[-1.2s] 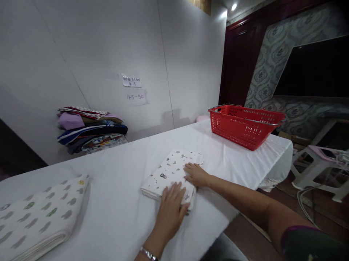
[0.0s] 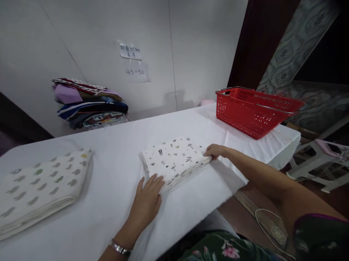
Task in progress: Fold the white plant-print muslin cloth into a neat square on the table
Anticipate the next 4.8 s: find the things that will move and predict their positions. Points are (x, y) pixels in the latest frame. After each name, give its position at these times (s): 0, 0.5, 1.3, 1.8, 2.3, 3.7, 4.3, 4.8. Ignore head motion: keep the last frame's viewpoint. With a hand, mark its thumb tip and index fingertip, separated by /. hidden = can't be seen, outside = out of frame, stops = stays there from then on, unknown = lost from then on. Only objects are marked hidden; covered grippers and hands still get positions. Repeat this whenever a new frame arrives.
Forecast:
white plant-print muslin cloth: (174, 159) (174, 160) (171, 163) (179, 160) (170, 165) (172, 164) (176, 161) (177, 161)
left hand: (156, 194)/(165, 183) (164, 190)/(166, 184) (157, 188)/(160, 184) (155, 186)/(153, 187) (156, 188)/(155, 188) (156, 188)/(156, 188) (156, 186)/(155, 189) (149, 164)/(143, 164)
right hand: (203, 157)/(208, 157) (204, 154)/(211, 158) (188, 160)/(183, 154) (147, 158)/(141, 153) (143, 156)/(142, 151) (137, 166)/(138, 155) (147, 170)/(145, 156) (196, 148)/(197, 141)

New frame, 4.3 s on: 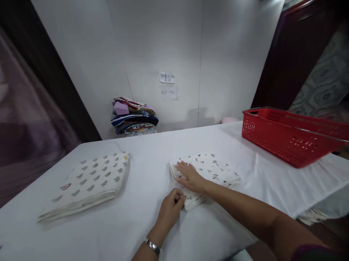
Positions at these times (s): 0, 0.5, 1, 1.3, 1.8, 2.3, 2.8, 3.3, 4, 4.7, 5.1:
white plant-print muslin cloth: (204, 175) (202, 176) (203, 176) (205, 175) (203, 179) (201, 179) (200, 181) (200, 179) stops
left hand: (184, 196)/(183, 200) (177, 173)/(171, 172) (182, 172)/(171, 169) (181, 173)/(168, 171) (176, 173)/(163, 169) (177, 190)/(168, 173) (179, 196)/(180, 189) (183, 203)/(184, 204) (181, 210)/(183, 205) (189, 201)/(194, 197) (196, 212)/(189, 190)
right hand: (178, 178)/(176, 165) (222, 165)/(223, 158) (221, 166)/(222, 158) (221, 167)/(222, 159) (221, 174)/(222, 165) (226, 182)/(228, 172) (225, 190)/(218, 182) (222, 197)/(215, 193) (233, 199)/(225, 190) (182, 177)/(177, 168) (165, 176)/(165, 167)

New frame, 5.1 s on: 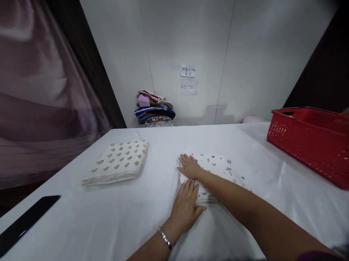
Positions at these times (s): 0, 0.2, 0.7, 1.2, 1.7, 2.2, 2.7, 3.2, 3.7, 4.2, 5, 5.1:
left hand: (204, 208)/(199, 185) (204, 209)/(199, 185) (202, 206)/(199, 185) (202, 206)/(200, 186) (204, 209)/(200, 187) (205, 209)/(201, 187) (202, 204)/(201, 186) (203, 202)/(202, 185) (197, 204)/(197, 188) (185, 180)/(183, 177) (185, 181)/(182, 187) (185, 181)/(182, 188)
right hand: (177, 168)/(178, 159) (175, 167)/(177, 159) (190, 159)/(192, 150) (210, 155)/(211, 150) (227, 160)/(230, 154) (229, 160)/(234, 154) (237, 173)/(243, 165) (245, 184)/(247, 175) (240, 203)/(234, 185) (225, 208)/(218, 190) (190, 162)/(184, 160) (188, 162)/(182, 160)

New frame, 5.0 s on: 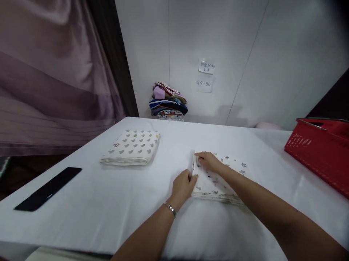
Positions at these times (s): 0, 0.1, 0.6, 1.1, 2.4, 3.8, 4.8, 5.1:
left hand: (195, 175)/(191, 181) (195, 176)/(191, 181) (195, 176)/(192, 182) (195, 177)/(192, 182) (198, 179)/(191, 174) (199, 194)/(198, 196) stops
right hand: (201, 158)/(194, 155) (199, 158)/(193, 155) (196, 158)/(191, 159) (192, 156)/(190, 152) (243, 174)/(249, 163) (205, 195)/(202, 193) (205, 198)/(203, 194) (204, 195)/(204, 194)

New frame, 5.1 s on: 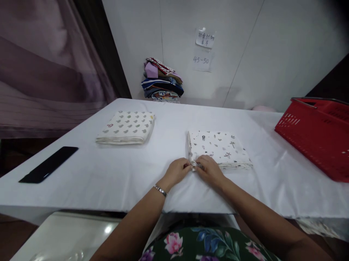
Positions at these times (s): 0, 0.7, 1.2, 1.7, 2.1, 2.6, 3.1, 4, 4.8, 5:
left hand: (191, 167)/(191, 170) (192, 169)/(192, 170) (189, 168)/(188, 169) (193, 162)/(188, 169) (193, 162)/(188, 168) (193, 162)/(188, 168) (194, 161)/(188, 168) (194, 162)/(188, 168) (194, 162)/(197, 161) (193, 162)/(196, 162)
right hand: (195, 166)/(196, 166) (198, 164)/(197, 164) (196, 167)/(193, 165) (196, 167)/(193, 165) (218, 169)/(212, 161) (250, 167)/(249, 159) (248, 164)/(247, 158) (251, 164)/(248, 160) (251, 165)/(248, 161) (251, 166)/(248, 162)

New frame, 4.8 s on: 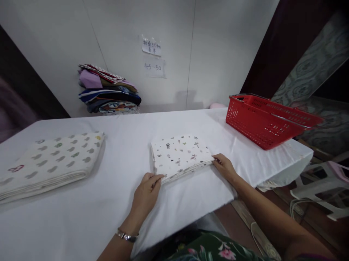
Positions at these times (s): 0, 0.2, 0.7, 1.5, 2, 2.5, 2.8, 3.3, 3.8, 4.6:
white plant-print muslin cloth: (181, 155) (181, 156) (181, 156) (183, 155) (183, 155) (182, 155) (182, 155) (179, 156) (184, 156) (186, 159)
left hand: (160, 179)/(164, 176) (159, 180)/(164, 177) (159, 180)/(164, 177) (158, 181)/(164, 178) (158, 184)/(165, 179) (158, 181)/(163, 179) (158, 181)/(163, 179) (157, 182)/(163, 180) (156, 182)/(162, 179) (156, 168)/(152, 165)
right hand: (214, 161)/(211, 158) (214, 161)/(212, 158) (213, 161)/(211, 157) (176, 160)/(170, 152) (144, 163)/(146, 152) (141, 158)/(144, 147) (145, 156)/(148, 145) (179, 139)/(179, 135) (187, 140)/(190, 137) (203, 149)/(206, 144)

